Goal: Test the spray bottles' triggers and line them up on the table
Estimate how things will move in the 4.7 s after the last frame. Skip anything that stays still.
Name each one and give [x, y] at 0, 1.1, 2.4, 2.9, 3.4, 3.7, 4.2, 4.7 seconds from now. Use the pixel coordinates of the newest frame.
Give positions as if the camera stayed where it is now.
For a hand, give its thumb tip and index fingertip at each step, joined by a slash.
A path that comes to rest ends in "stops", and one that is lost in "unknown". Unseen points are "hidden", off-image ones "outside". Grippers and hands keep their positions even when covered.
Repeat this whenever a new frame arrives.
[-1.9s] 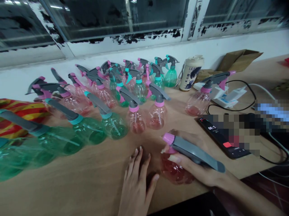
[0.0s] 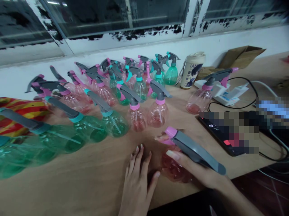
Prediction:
pink spray bottle: [179, 161] [178, 158] [181, 162] [178, 161] [179, 162] [177, 162] [176, 165] [178, 171]
right hand: [167, 154]/[160, 145] [167, 151]/[161, 145] [167, 153]/[160, 139] [165, 150]/[166, 153] [165, 157]/[159, 138] [165, 156]/[159, 139] [164, 150]/[170, 154] [165, 182]/[168, 128]

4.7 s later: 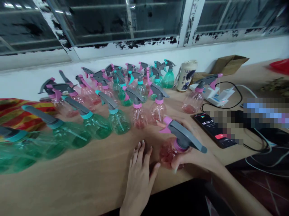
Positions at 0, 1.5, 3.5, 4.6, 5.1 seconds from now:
pink spray bottle: [174, 150] [178, 104] [176, 106] stops
pink spray bottle: [194, 99] [194, 99] [202, 123] [173, 154] [176, 154]
left hand: [154, 164]/[152, 147] [151, 162]/[150, 145] [157, 160]/[158, 142] [188, 177]/[159, 145] [149, 163]/[143, 150]
right hand: [164, 162]/[166, 120] [176, 100]/[179, 98] [205, 124]/[200, 114] [167, 145]/[168, 137] [164, 143]/[163, 139]

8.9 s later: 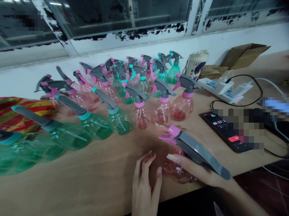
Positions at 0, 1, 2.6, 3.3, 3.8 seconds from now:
pink spray bottle: [182, 163] [182, 163] [176, 161] [199, 158] [227, 100]
left hand: [155, 168]/[156, 156] [152, 168]/[156, 156] [151, 168]/[156, 156] [153, 166]/[155, 156] [153, 162]/[151, 153]
right hand: [170, 157]/[160, 135] [169, 158]/[159, 137] [167, 187]/[162, 130] [198, 163]/[201, 161] [234, 91]/[228, 90]

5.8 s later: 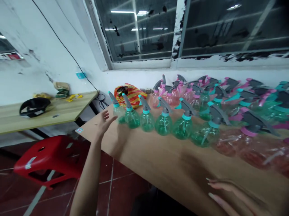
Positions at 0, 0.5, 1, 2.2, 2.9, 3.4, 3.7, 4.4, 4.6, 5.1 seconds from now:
green spray bottle: [118, 111] [118, 113] [111, 126] outside outside outside outside stops
left hand: [116, 116]/[109, 112] [119, 112]/[117, 109] [116, 129]/[108, 122] outside/[259, 183] [218, 176]/[214, 155] [221, 179]/[216, 160] stops

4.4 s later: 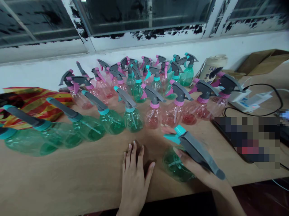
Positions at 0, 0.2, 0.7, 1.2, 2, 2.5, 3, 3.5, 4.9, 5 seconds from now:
green spray bottle: [181, 161] [180, 161] [181, 161] [180, 161] [180, 162] [179, 162] [179, 162] [180, 162] [163, 175] [158, 181]
left hand: [150, 162]/[144, 147] [150, 162]/[144, 147] [149, 163]/[144, 147] [150, 162]/[144, 147] [150, 162]/[144, 147] [150, 162]/[144, 147] [149, 163]/[144, 147] [150, 163]/[144, 147] [165, 190]/[153, 158] [170, 200]/[152, 159]
right hand: [176, 149]/[165, 141] [172, 150]/[168, 142] [172, 152]/[165, 138] [171, 152]/[168, 143] [172, 152]/[165, 137] [171, 152]/[163, 135] [170, 150]/[167, 142] [170, 151]/[167, 140] [150, 172]/[149, 152] [141, 181]/[141, 155]

